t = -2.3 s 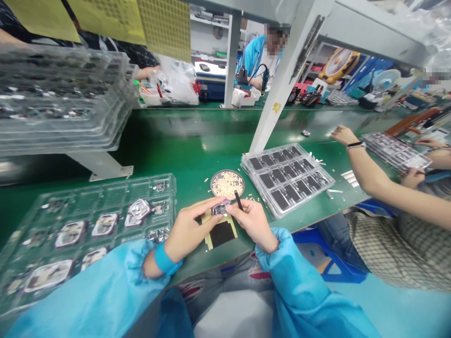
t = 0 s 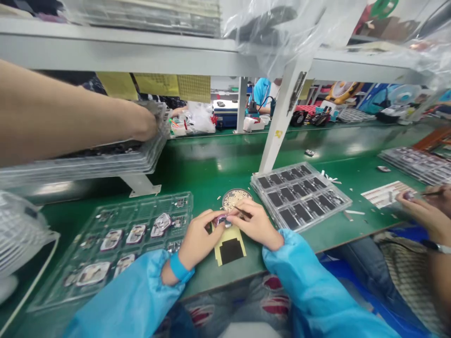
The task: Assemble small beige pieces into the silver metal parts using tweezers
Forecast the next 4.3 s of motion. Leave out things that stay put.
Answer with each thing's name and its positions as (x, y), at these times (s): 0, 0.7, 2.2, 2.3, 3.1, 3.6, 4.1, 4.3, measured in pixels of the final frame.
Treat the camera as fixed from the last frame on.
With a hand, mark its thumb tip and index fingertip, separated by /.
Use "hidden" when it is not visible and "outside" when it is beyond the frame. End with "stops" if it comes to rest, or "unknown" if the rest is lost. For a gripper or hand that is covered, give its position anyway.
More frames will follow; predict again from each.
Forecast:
black tweezers: (241, 215) (245, 211) (255, 222) (253, 219) (254, 221) (262, 223) (263, 226) (261, 227)
silver and purple casing: (223, 220) (226, 220) (190, 178) stops
silver and purple casing: (162, 222) (162, 222) (180, 222) (198, 218) (230, 233) stops
left hand: (223, 222)/(229, 214) (223, 221)/(228, 214) (189, 213)/(179, 220) (205, 211)/(200, 217) (233, 229)/(235, 227) stops
right hand: (229, 217)/(229, 216) (237, 211)/(236, 211) (245, 226)/(245, 225) (244, 226)/(245, 223) (247, 226)/(248, 225) (251, 226)/(252, 224) (253, 229)/(254, 227) (249, 231)/(248, 229)

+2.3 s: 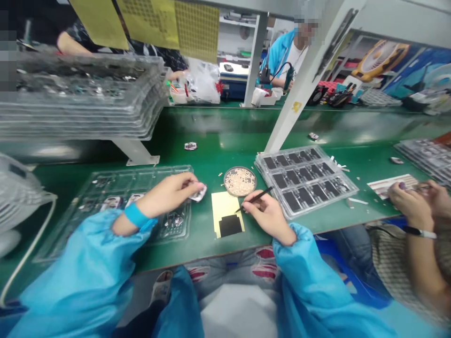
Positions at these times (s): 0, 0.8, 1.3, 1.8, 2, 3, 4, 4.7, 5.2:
black tweezers: (255, 198) (256, 201) (264, 203) (265, 206) (263, 207) (258, 206) (348, 173) (308, 187) (248, 200)
silver and purple casing: (198, 192) (229, 210) (230, 210) (232, 212) (231, 212) (231, 212) (227, 205) (229, 205) (230, 201)
small dark component: hidden hidden hidden hidden hidden hidden hidden (287, 190) (235, 205)
left hand: (206, 187)/(200, 192) (233, 206)/(235, 204) (235, 208)/(234, 206) (235, 210)/(234, 208) (233, 209)/(235, 206) (233, 210)/(236, 206) (233, 202)/(226, 198) (227, 196)/(232, 195) (228, 205)/(233, 192)
right hand: (245, 204)/(246, 201) (248, 204)/(249, 204) (253, 205)/(254, 204) (255, 208)/(256, 207) (250, 210)/(249, 208) (246, 212)/(246, 207) (341, 181)/(349, 180) (289, 192)/(289, 184) (234, 204)/(238, 211)

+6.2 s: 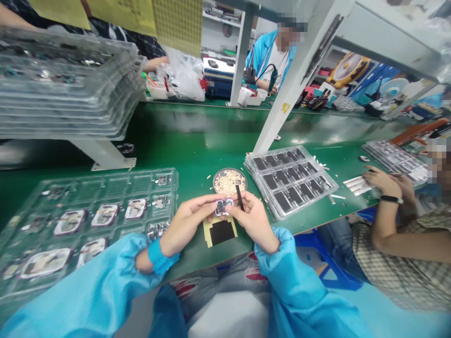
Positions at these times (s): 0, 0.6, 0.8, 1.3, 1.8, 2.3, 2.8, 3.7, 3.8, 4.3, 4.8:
black tweezers: (240, 198) (238, 200) (238, 200) (242, 201) (235, 208) (245, 187) (261, 198) (231, 209) (231, 209) (239, 206) (238, 209)
silver and purple casing: (224, 207) (225, 204) (224, 206) (221, 209) (216, 209) (183, 147) (165, 151) stops
silver and purple casing: (135, 208) (135, 208) (135, 208) (135, 208) (135, 208) (135, 209) (135, 209) (130, 216) (128, 217) (206, 212) (206, 214)
left hand: (218, 203)/(224, 196) (222, 210)/(227, 201) (222, 210)/(224, 206) (219, 211)/(224, 206) (217, 211)/(223, 205) (189, 149)/(189, 146) (134, 210)/(137, 201) (131, 215)/(134, 207) (129, 213)/(134, 203) (206, 211)/(213, 205) (208, 210)/(215, 207)
right hand: (226, 206)/(231, 200) (220, 209)/(228, 207) (220, 208)/(228, 209) (229, 204)/(228, 200) (225, 211)/(222, 208) (238, 186)/(239, 189) (254, 202)/(248, 208) (222, 217)/(220, 215) (222, 218)/(220, 215) (226, 214)/(227, 212) (226, 212)/(223, 210)

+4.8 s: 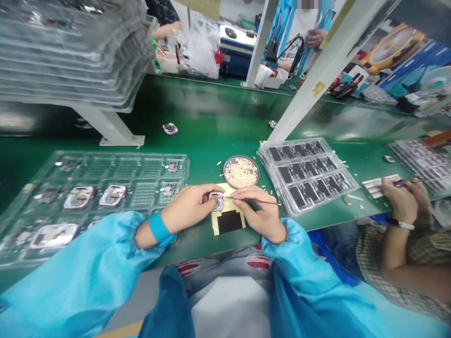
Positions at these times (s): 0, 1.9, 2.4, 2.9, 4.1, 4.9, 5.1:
black tweezers: (250, 200) (284, 212) (352, 175) (349, 172) (241, 188) (243, 184) (239, 183)
silver and purple casing: (216, 201) (224, 200) hidden hidden (226, 195) stops
small dark component: hidden hidden hidden (330, 178) (226, 197) hidden hidden
right hand: (237, 202)/(235, 199) (286, 205)/(272, 216) (349, 177)/(355, 185) (334, 175)/(331, 177) (228, 197)/(232, 205) (223, 196)/(233, 188) (221, 196)/(228, 187)

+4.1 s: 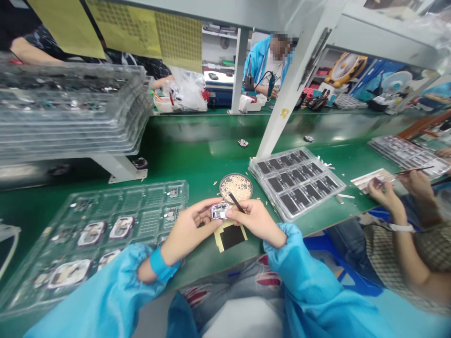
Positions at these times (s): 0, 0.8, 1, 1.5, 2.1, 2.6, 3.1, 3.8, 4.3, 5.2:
black tweezers: (236, 203) (237, 199) (233, 199) (235, 199) (234, 203) (248, 211) (247, 211) (258, 198) (237, 205) (236, 213)
left hand: (223, 221)/(222, 200) (224, 217)/(222, 200) (218, 210)/(222, 200) (218, 209)/(223, 199) (219, 212)/(220, 201) (220, 214)/(222, 207) (221, 215)/(222, 207) (221, 212)/(222, 204) (222, 216)/(224, 204) (218, 218)/(223, 211)
right hand: (225, 213)/(231, 220) (220, 213)/(229, 204) (218, 213)/(225, 204) (219, 211)/(224, 203) (220, 211)/(225, 203) (233, 219)/(230, 217) (231, 217)/(229, 217) (251, 198)/(246, 206) (220, 211)/(225, 212) (225, 217)/(224, 213)

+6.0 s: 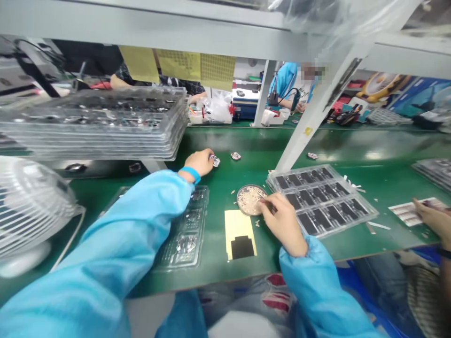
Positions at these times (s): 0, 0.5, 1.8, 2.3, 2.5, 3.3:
black tweezers: (268, 205) (284, 217) (269, 228) (270, 228) (269, 228) (289, 232)
silver and purple casing: (235, 156) (236, 158) (242, 226) (243, 227) (244, 227) (248, 226)
left hand: (215, 162)/(215, 159) (242, 162)/(236, 159) (244, 226)/(242, 222) (242, 227)/(243, 222) (242, 228)/(243, 222) (244, 230)/(241, 217)
right hand: (263, 204)/(262, 205) (272, 220)/(267, 225) (252, 230)/(254, 227) (253, 234)/(255, 228) (253, 234)/(255, 229) (288, 235)/(282, 241)

